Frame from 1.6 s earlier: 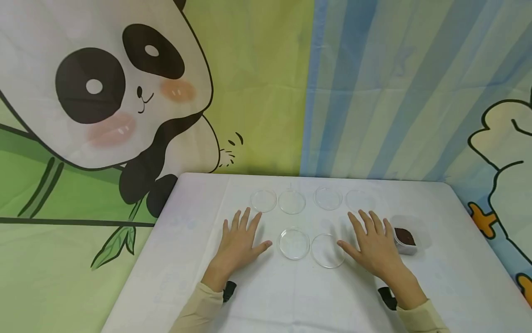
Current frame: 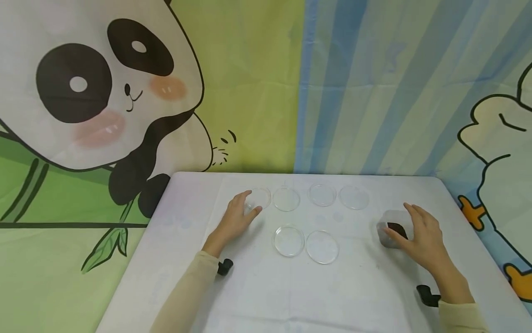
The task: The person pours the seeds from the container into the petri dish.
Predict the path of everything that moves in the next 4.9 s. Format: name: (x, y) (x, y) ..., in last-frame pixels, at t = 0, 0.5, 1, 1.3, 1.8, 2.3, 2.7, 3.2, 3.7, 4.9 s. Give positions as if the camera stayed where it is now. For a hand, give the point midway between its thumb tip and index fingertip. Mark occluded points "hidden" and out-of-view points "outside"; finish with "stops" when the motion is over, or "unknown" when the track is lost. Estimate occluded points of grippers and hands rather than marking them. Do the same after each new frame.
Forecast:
clear plastic seed container: (396, 229) (396, 229) (396, 229) (397, 228) (396, 228) (395, 227) (389, 223) (375, 212) (358, 200) (303, 183)
right hand: (396, 218) (402, 222) (402, 223) (403, 224) (404, 226) (402, 227) (397, 222) (381, 214) (362, 200) (305, 182)

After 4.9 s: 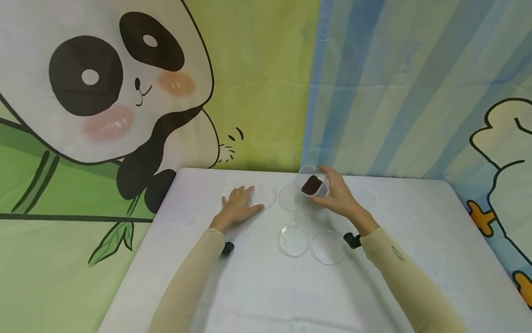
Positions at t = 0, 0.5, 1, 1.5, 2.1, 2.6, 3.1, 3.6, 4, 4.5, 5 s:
clear plastic seed container: (312, 183) (293, 182) (284, 186) (282, 187) stops
right hand: (312, 182) (293, 181) (282, 183) (278, 184) (276, 184) stops

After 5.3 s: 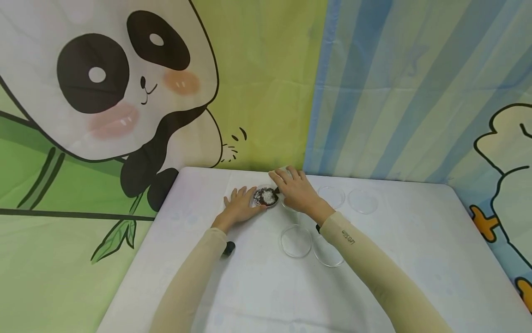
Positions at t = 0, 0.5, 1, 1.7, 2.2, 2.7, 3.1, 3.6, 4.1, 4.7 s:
clear plastic seed container: (282, 185) (282, 186) (282, 185) (283, 185) (292, 184) (301, 186) (312, 186) (323, 188) (333, 190) (364, 193)
right hand: (274, 186) (274, 186) (276, 185) (281, 183) (291, 182) (305, 183) (318, 184) (331, 186) (343, 188) (372, 191)

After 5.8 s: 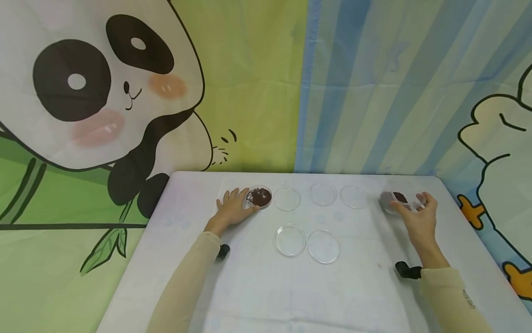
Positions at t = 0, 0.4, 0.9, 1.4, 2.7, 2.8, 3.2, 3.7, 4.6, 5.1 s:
right hand: (410, 196) (415, 201) (414, 202) (418, 197) (341, 188) (334, 188) (310, 189) (292, 193) (288, 199) (287, 199)

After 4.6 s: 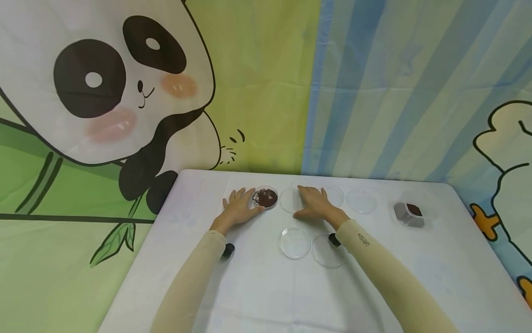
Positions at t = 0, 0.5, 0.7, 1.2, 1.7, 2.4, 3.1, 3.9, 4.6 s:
clear round petri dish lid: (293, 201) (293, 201) (292, 201) (291, 200) (289, 198) (279, 194) (272, 192) (266, 189) (265, 189)
right hand: (295, 201) (293, 201) (293, 200) (291, 198) (289, 194) (280, 190) (275, 190) (268, 187) (266, 189)

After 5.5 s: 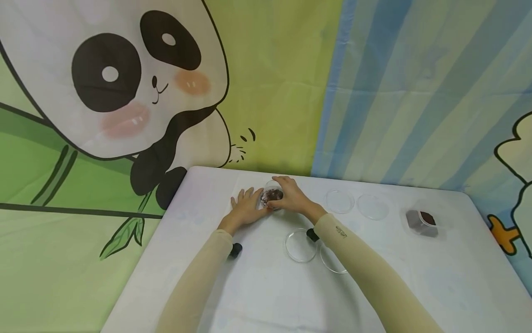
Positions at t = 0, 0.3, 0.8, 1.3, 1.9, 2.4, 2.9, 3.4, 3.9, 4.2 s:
right hand: (267, 190) (265, 191) (263, 192) (262, 193) (261, 195) (267, 194) (292, 200) (331, 227) (356, 244) (383, 234)

